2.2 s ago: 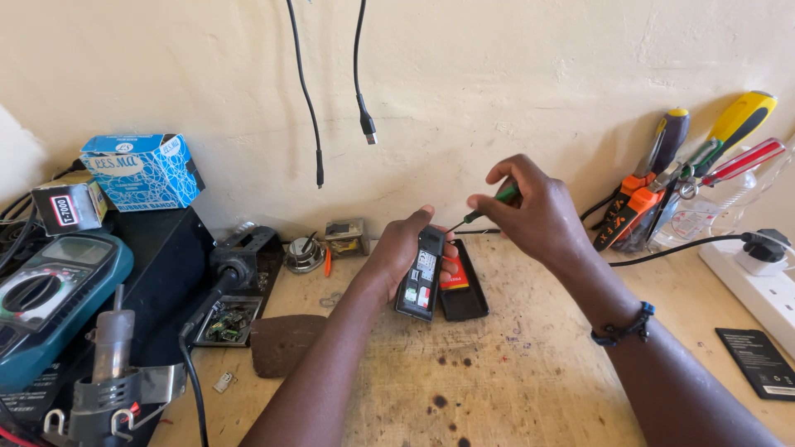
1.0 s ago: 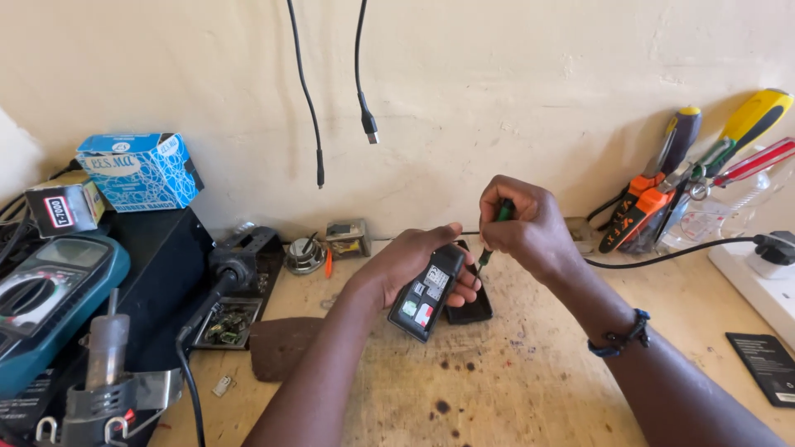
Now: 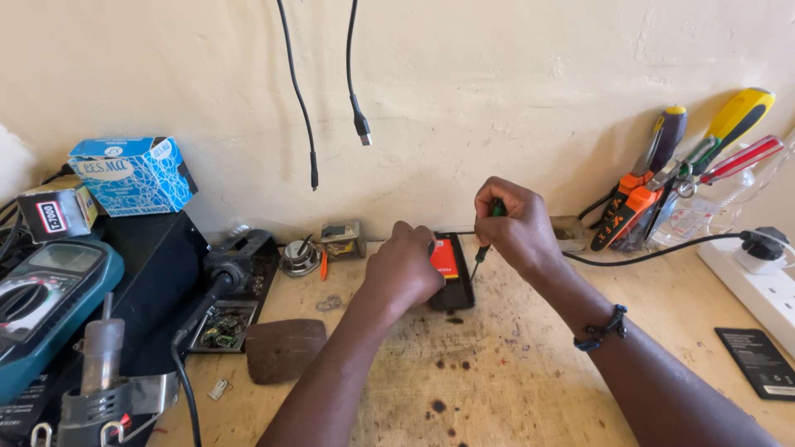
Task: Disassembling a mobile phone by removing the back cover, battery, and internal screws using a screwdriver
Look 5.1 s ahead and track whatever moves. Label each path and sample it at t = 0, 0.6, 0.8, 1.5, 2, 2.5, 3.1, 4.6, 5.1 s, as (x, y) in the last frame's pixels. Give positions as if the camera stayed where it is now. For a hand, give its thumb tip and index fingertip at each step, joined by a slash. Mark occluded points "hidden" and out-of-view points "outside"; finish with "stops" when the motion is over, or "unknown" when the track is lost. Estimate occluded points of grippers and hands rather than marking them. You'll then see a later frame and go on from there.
small green screwdriver: (486, 242) (496, 203) (479, 209) (463, 204) (459, 194) stops
red and white SIM card: (414, 297) (427, 289) (426, 292) (427, 291) (424, 284) stops
green SIM card: (403, 296) (413, 291) (414, 294) (417, 293) (415, 283) stops
left hand: (437, 281)/(429, 252) (405, 186)/(444, 211) (392, 184)/(451, 208) (395, 187)/(449, 209) (386, 182)/(434, 211) stops
right hand: (478, 236)/(476, 222) (494, 198)/(512, 184) (472, 202)/(493, 198) (456, 203)/(470, 192) (451, 186)/(460, 181) (460, 198)/(465, 179) (461, 184)/(459, 165) (459, 194)/(469, 176) (463, 198)/(474, 184)

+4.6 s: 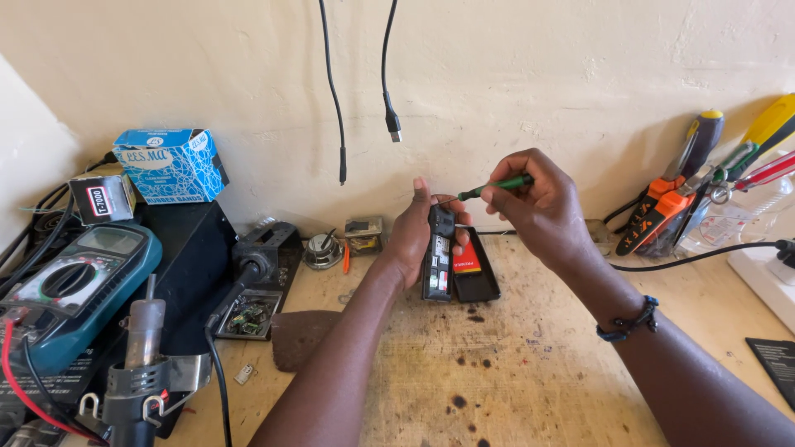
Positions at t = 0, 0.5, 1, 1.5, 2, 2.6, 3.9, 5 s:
black mobile phone body: (439, 253) (439, 255) (422, 254) (431, 278) (431, 253) (428, 246) (424, 240) (408, 228)
small green screwdriver: (486, 190) (488, 192) (514, 211) (503, 228) (477, 225) (459, 243) (486, 243) (462, 255)
red and white SIM card: (443, 281) (441, 282) (423, 280) (429, 302) (437, 278) (437, 271) (436, 265) (426, 243)
green SIM card: (434, 281) (432, 282) (413, 277) (416, 296) (425, 280) (423, 274) (422, 271) (418, 253)
left hand: (414, 178)/(460, 207) (414, 178)/(463, 210) (422, 175)/(452, 211) (461, 199)/(482, 247) (416, 174)/(457, 201) (402, 171)/(452, 190) (393, 166)/(449, 177) (353, 175)/(394, 173)
right hand: (484, 194)/(495, 176) (489, 198)/(501, 185) (511, 209)/(520, 198) (502, 222)/(505, 212) (475, 224)/(485, 219) (457, 240)/(459, 246) (487, 233)/(492, 246) (451, 251)/(458, 263)

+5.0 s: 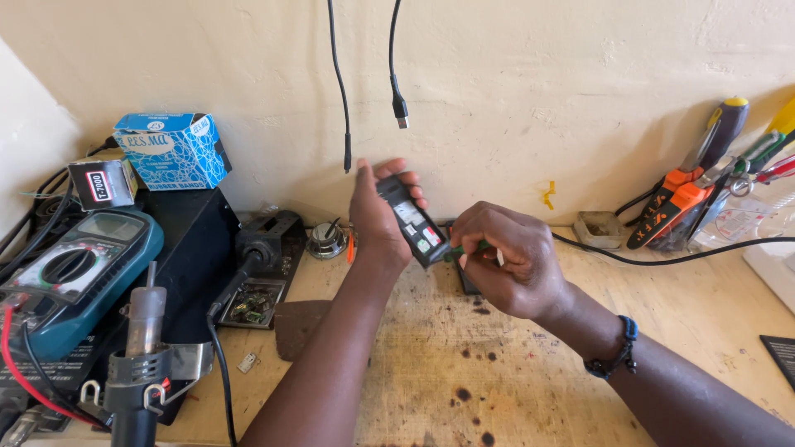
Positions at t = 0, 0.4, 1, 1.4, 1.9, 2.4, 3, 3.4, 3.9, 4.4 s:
black mobile phone body: (412, 221) (393, 218) (397, 218) (399, 217) (401, 215) (400, 213) (414, 222) (437, 268) (437, 254) (407, 221)
small green screwdriver: (468, 250) (463, 239) (466, 236) (470, 235) (473, 226) (476, 225) (505, 220) (512, 228) (523, 219) (503, 218)
red and white SIM card: (431, 236) (414, 229) (419, 228) (420, 227) (422, 224) (421, 223) (432, 236) (440, 295) (442, 279) (425, 231)
green SIM card: (422, 246) (411, 240) (415, 240) (416, 238) (420, 236) (420, 235) (427, 246) (425, 291) (429, 282) (419, 243)
left hand: (358, 165)/(399, 164) (338, 170)/(370, 166) (342, 177)/(372, 169) (339, 176)/(372, 169) (333, 176)/(370, 169) (335, 176)/(369, 170) (375, 177)/(389, 173) (463, 208)/(479, 231) (442, 193)/(459, 209) (371, 173)/(386, 174)
right hand: (458, 245)/(464, 258) (455, 228)/(449, 215) (462, 229)/(452, 209) (469, 228)/(463, 208) (474, 236)/(470, 205) (474, 232)/(475, 216) (505, 225)/(502, 208) (512, 224)/(510, 215) (523, 220)/(524, 211) (500, 217)/(510, 216)

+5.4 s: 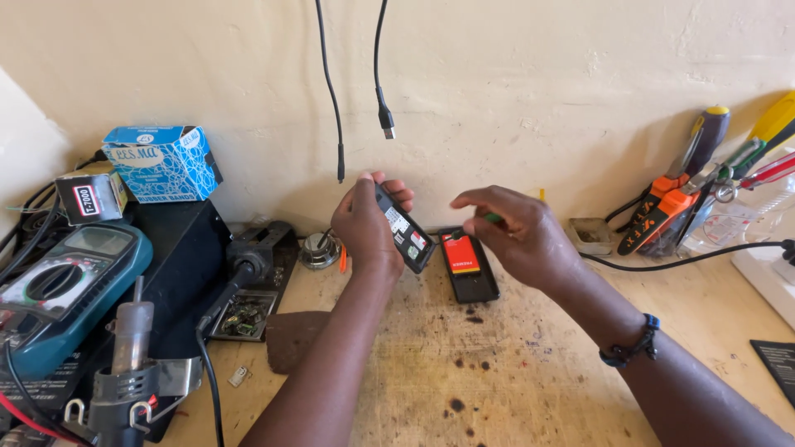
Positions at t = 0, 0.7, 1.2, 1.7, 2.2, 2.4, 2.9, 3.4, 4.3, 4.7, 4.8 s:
black mobile phone body: (401, 230) (398, 229) (398, 228) (401, 227) (401, 227) (400, 226) (402, 226) (440, 288) (430, 249) stops
small green screwdriver: (470, 227) (472, 228) (472, 221) (480, 223) (476, 224) (477, 223) (480, 223) (513, 235) (543, 268) stops
red and white SIM card: (417, 241) (415, 240) (412, 238) (415, 238) (417, 237) (415, 237) (417, 236) (438, 313) (441, 273) (442, 266) (441, 264)
green SIM card: (412, 252) (410, 251) (409, 249) (411, 250) (412, 250) (410, 250) (412, 249) (423, 310) (427, 279) stops
left hand: (367, 179)/(383, 178) (363, 178)/(381, 175) (362, 177)/(380, 176) (364, 178)/(381, 176) (363, 178)/(380, 176) (363, 178)/(379, 175) (365, 178)/(381, 175) (480, 225)/(486, 253) (423, 181)/(442, 195) (412, 178)/(435, 188) (414, 179)/(437, 189)
right hand: (468, 222)/(456, 210) (477, 221)/(467, 212) (481, 222)/(465, 210) (475, 222)/(472, 215) (468, 232)/(469, 207) (474, 223)/(477, 206) (482, 227)/(478, 214) (510, 232)/(512, 220) (513, 248)/(518, 235) (443, 272)/(435, 243) (437, 274)/(432, 243)

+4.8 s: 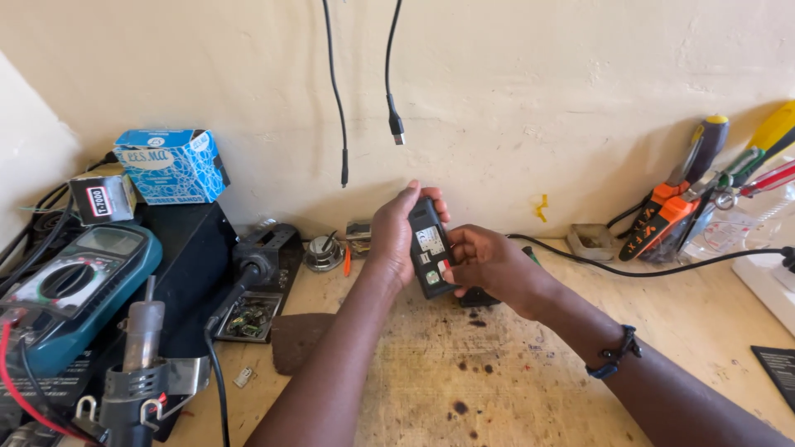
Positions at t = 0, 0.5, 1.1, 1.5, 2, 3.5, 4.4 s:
black mobile phone body: (430, 247) (433, 250) (430, 249) (435, 250) (450, 249) (441, 233) (441, 238)
red and white SIM card: (443, 268) (443, 266) (442, 263) (441, 255) (470, 273) (467, 290) (467, 290)
left hand: (417, 184)/(439, 194) (419, 187)/(440, 197) (416, 190)/(436, 200) (420, 187)/(441, 200) (460, 186)/(455, 191) (428, 176)/(460, 184) (433, 179)/(459, 194)
right hand: (439, 278)/(434, 247) (437, 270)/(431, 248) (441, 258)/(430, 248) (442, 254)/(435, 249) (456, 238)/(444, 232) (439, 266)/(438, 223) (433, 255)/(433, 231)

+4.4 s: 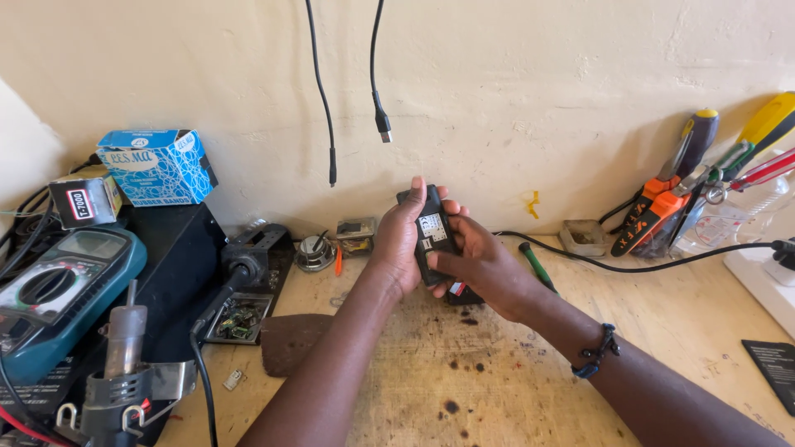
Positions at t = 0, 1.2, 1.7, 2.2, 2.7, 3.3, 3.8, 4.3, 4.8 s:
black mobile phone body: (431, 235) (439, 238) (447, 229) (451, 233) (434, 230) (432, 229) (433, 230) (436, 228) (425, 219)
green SIM card: hidden (451, 252) (457, 273) (464, 295) stops
left hand: (422, 176)/(449, 190) (419, 175)/(446, 189) (464, 198)/(472, 176) (466, 200)/(482, 183) (390, 162)/(459, 168) (389, 165)/(451, 164) (393, 164)/(452, 163) (398, 166)/(452, 164) (430, 188)/(414, 185)
right hand: (423, 253)/(423, 228) (454, 212)/(432, 225) (444, 232)/(436, 220) (460, 257)/(451, 236) (458, 259)/(448, 238) (458, 260)/(449, 237) (456, 260)/(448, 237) (459, 258)/(452, 235) (452, 255)/(440, 229)

